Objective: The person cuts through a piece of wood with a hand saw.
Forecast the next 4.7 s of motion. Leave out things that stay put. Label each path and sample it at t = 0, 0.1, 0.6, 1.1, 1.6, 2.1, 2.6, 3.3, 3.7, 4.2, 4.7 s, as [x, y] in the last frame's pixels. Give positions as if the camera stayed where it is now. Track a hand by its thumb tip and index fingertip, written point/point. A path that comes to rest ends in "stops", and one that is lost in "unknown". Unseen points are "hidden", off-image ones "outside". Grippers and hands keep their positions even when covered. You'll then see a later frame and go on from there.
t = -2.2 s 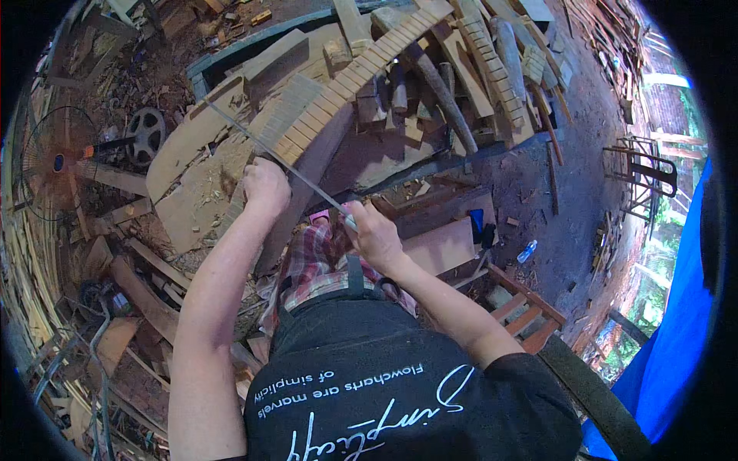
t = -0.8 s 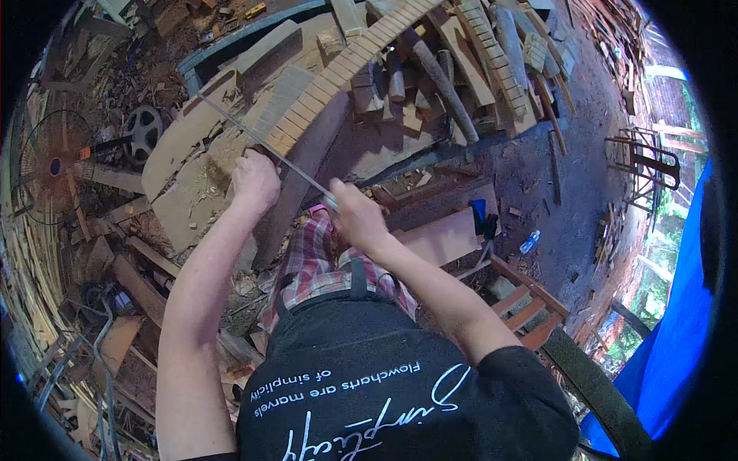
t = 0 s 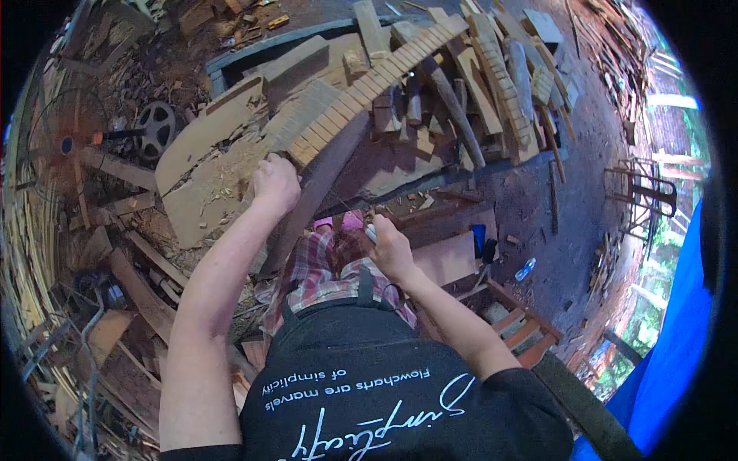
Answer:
hand saw with pale handle: [329, 194] [309, 176] [358, 198] [416, 188] [432, 169] [394, 169] [403, 159] [309, 144] stops
long curved wood piece with saw notches: [316, 133] [314, 132] [328, 130] [325, 145] [320, 145] [328, 134] [319, 128] [320, 129] [324, 129] stops
left hand: [296, 178]/[275, 169] [297, 176]/[276, 168] [298, 173]/[288, 161] [308, 187]/[303, 162] [297, 173]/[283, 164] [320, 175]/[300, 149] [304, 165]/[287, 145] [283, 137]/[272, 146] [279, 149]/[273, 151] [283, 154]/[273, 152] [286, 148]/[275, 150]
right hand: [361, 233]/[368, 217] [347, 218]/[356, 203] [414, 273]/[421, 267] [438, 281]/[447, 280] [438, 260]/[447, 264] [422, 252]/[434, 256] [436, 243]/[447, 247] [372, 219]/[384, 214] [377, 225]/[389, 217] [370, 228]/[378, 217] [372, 226]/[382, 221]

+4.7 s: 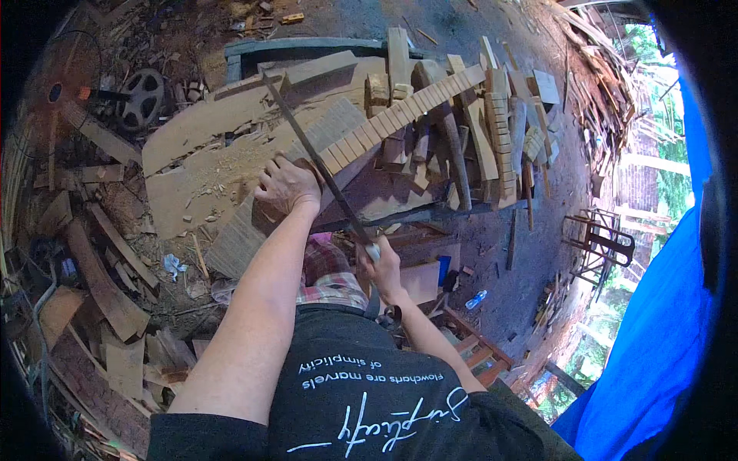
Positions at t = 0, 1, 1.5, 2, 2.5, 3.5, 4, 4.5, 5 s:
hand saw with pale handle: [319, 165] [306, 146] [328, 194] [320, 181] [316, 173] [307, 160] [298, 144] [295, 143] [293, 137]
left hand: [293, 159]/[279, 157] [287, 160]/[279, 157] [275, 162]/[269, 160] stops
right hand: [362, 251]/[372, 247] [351, 221]/[364, 217] [364, 256]/[375, 246] [367, 255]/[377, 247] [367, 248]/[375, 241] [355, 232]/[366, 224] [350, 221]/[359, 214] [348, 220]/[355, 209] [344, 213]/[354, 205]

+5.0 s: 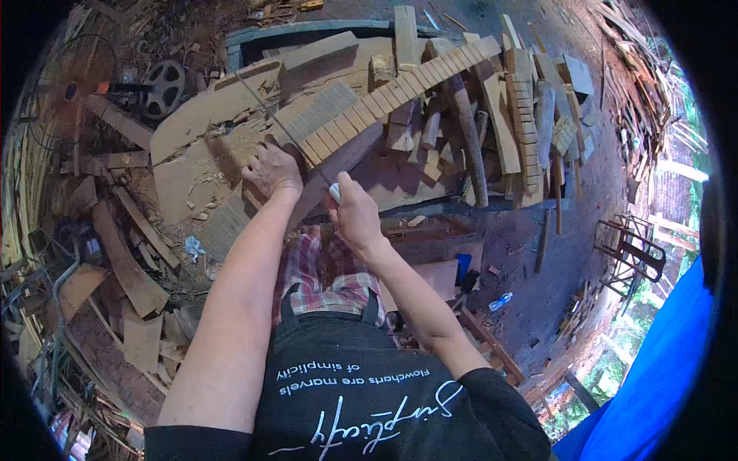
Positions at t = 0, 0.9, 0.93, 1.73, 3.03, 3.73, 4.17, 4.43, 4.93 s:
hand saw with pale handle: [279, 124] [399, 194] [397, 194] [396, 190] [348, 159] [294, 171] [309, 171] [336, 162] [316, 155]
long curved wood piece with saw notches: [325, 138] [324, 135] [326, 134] [316, 144] [294, 152] [289, 158] [289, 158] [289, 158] [304, 145]
left hand: [272, 151]/[268, 149] [294, 142]/[282, 136] [301, 147]/[284, 136] [305, 185]/[292, 155] [259, 179]/[242, 159] [235, 169]/[234, 170] [214, 182]/[213, 184] [243, 172]/[238, 169] [279, 135]/[274, 137]
right hand: [334, 203]/[345, 195] [423, 300]/[429, 298] [423, 299]/[430, 298] [416, 288]/[422, 292] [396, 253]/[405, 255] [362, 252]/[374, 248] [365, 254]/[379, 253] [375, 250]/[384, 252] [367, 246]/[381, 248]

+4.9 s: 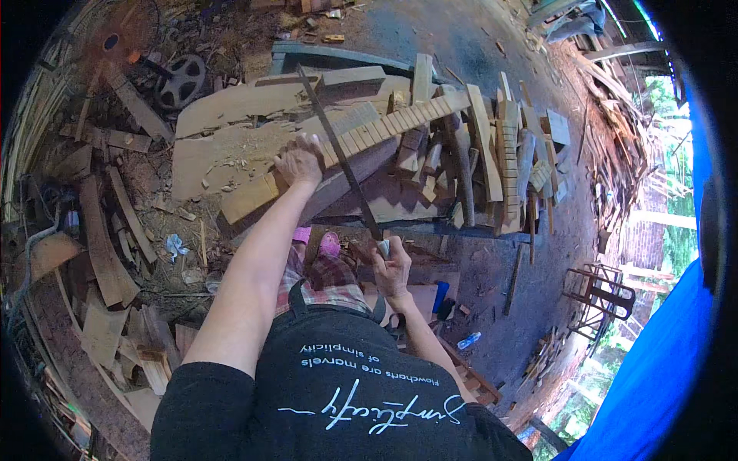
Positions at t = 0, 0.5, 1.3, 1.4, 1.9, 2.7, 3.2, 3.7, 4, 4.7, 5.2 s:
hand saw with pale handle: [343, 160] [330, 158] [324, 157] [331, 167] [329, 171] [316, 141] [321, 155] [327, 171] [318, 139] [339, 195] [355, 219]
left hand: [310, 139]/[303, 140] [301, 145]/[299, 152] [298, 149]/[294, 155] [295, 150]/[292, 155] [296, 149]/[293, 153] [301, 149]/[295, 155] [296, 151]/[294, 160] [298, 152]/[294, 156] [303, 151]/[297, 154] [298, 149]/[294, 156] [302, 147]/[299, 148]
right hand: [373, 247]/[385, 251] [365, 240]/[377, 241] [354, 229]/[366, 225] [358, 238]/[370, 234] [362, 240]/[371, 238] [351, 219]/[362, 219] [360, 236]/[367, 233] [365, 250]/[372, 245] [351, 214]/[361, 210] [375, 265]/[379, 258] [389, 296]/[395, 293]

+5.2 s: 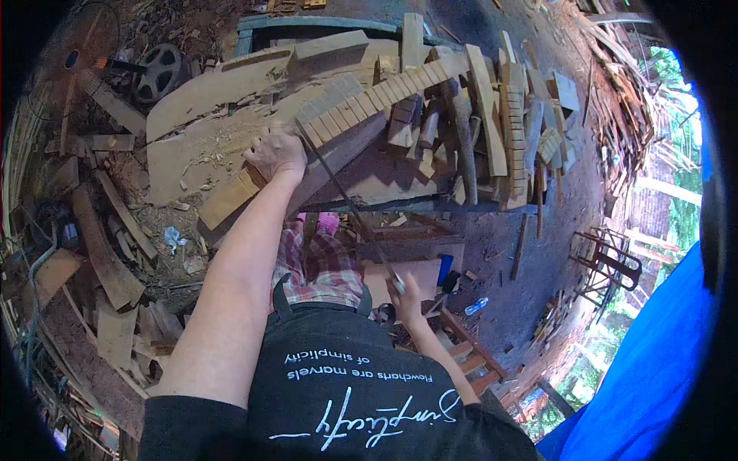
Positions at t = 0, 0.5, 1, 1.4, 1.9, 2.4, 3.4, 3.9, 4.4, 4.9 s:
hand saw with pale handle: [347, 201] [414, 206] [400, 177] [403, 177] [381, 173] [352, 141] [298, 135] [290, 119] [291, 117] [291, 130]
long curved wood piece with saw notches: [316, 130] [324, 123] [311, 131] [297, 141] [291, 146] [294, 145] [303, 134] [305, 140] stops
left hand: [280, 131]/[278, 132] [310, 133]/[294, 118] [304, 160]/[288, 135] [285, 168]/[265, 142] [305, 171]/[299, 168] [284, 128]/[277, 125] [271, 128]/[270, 137] stops
right hand: [388, 281]/[395, 278] [419, 302]/[425, 305] [409, 277]/[415, 284] [405, 268]/[411, 278] [398, 263]/[405, 270] [390, 232]/[398, 238] [347, 217]/[356, 212] [334, 203]/[347, 197] [335, 205]/[347, 200] [339, 215]/[350, 207]

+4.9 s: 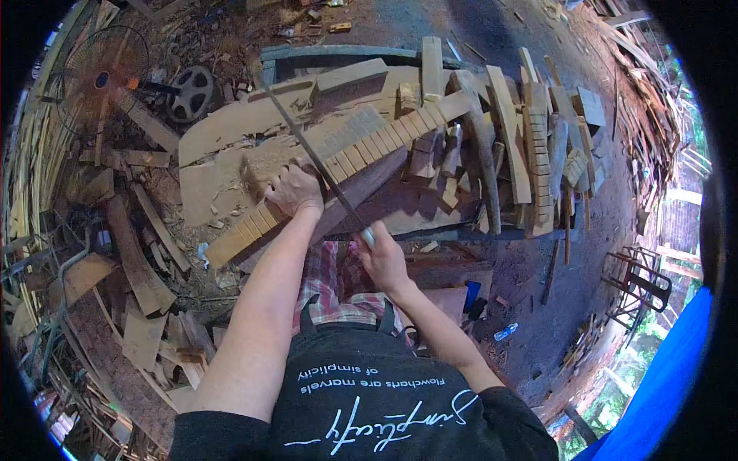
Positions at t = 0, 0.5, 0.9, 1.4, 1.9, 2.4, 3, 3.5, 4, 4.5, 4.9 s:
hand saw with pale handle: [315, 160] [318, 165] [311, 150] [309, 151] [315, 160] [317, 165] [333, 192] [332, 190] [322, 122] [397, 161] [371, 170]
left hand: [296, 162]/[295, 170] [297, 164]/[294, 164] [297, 165]/[294, 164] [297, 166]/[295, 161] [301, 168]/[295, 162] [298, 166]/[293, 163] [295, 162]/[292, 163] [297, 166]/[293, 164] [297, 161]/[293, 157] [320, 161]/[304, 152] [308, 150]/[303, 151]
right hand: [362, 244]/[372, 237] [367, 254]/[379, 247] [358, 237]/[371, 234] [359, 239]/[370, 233] [364, 244]/[376, 242] [366, 249]/[376, 242] [380, 270]/[391, 264] [380, 269]/[390, 262] [372, 206]/[387, 202] [425, 250]/[432, 257] [408, 254]/[419, 259]

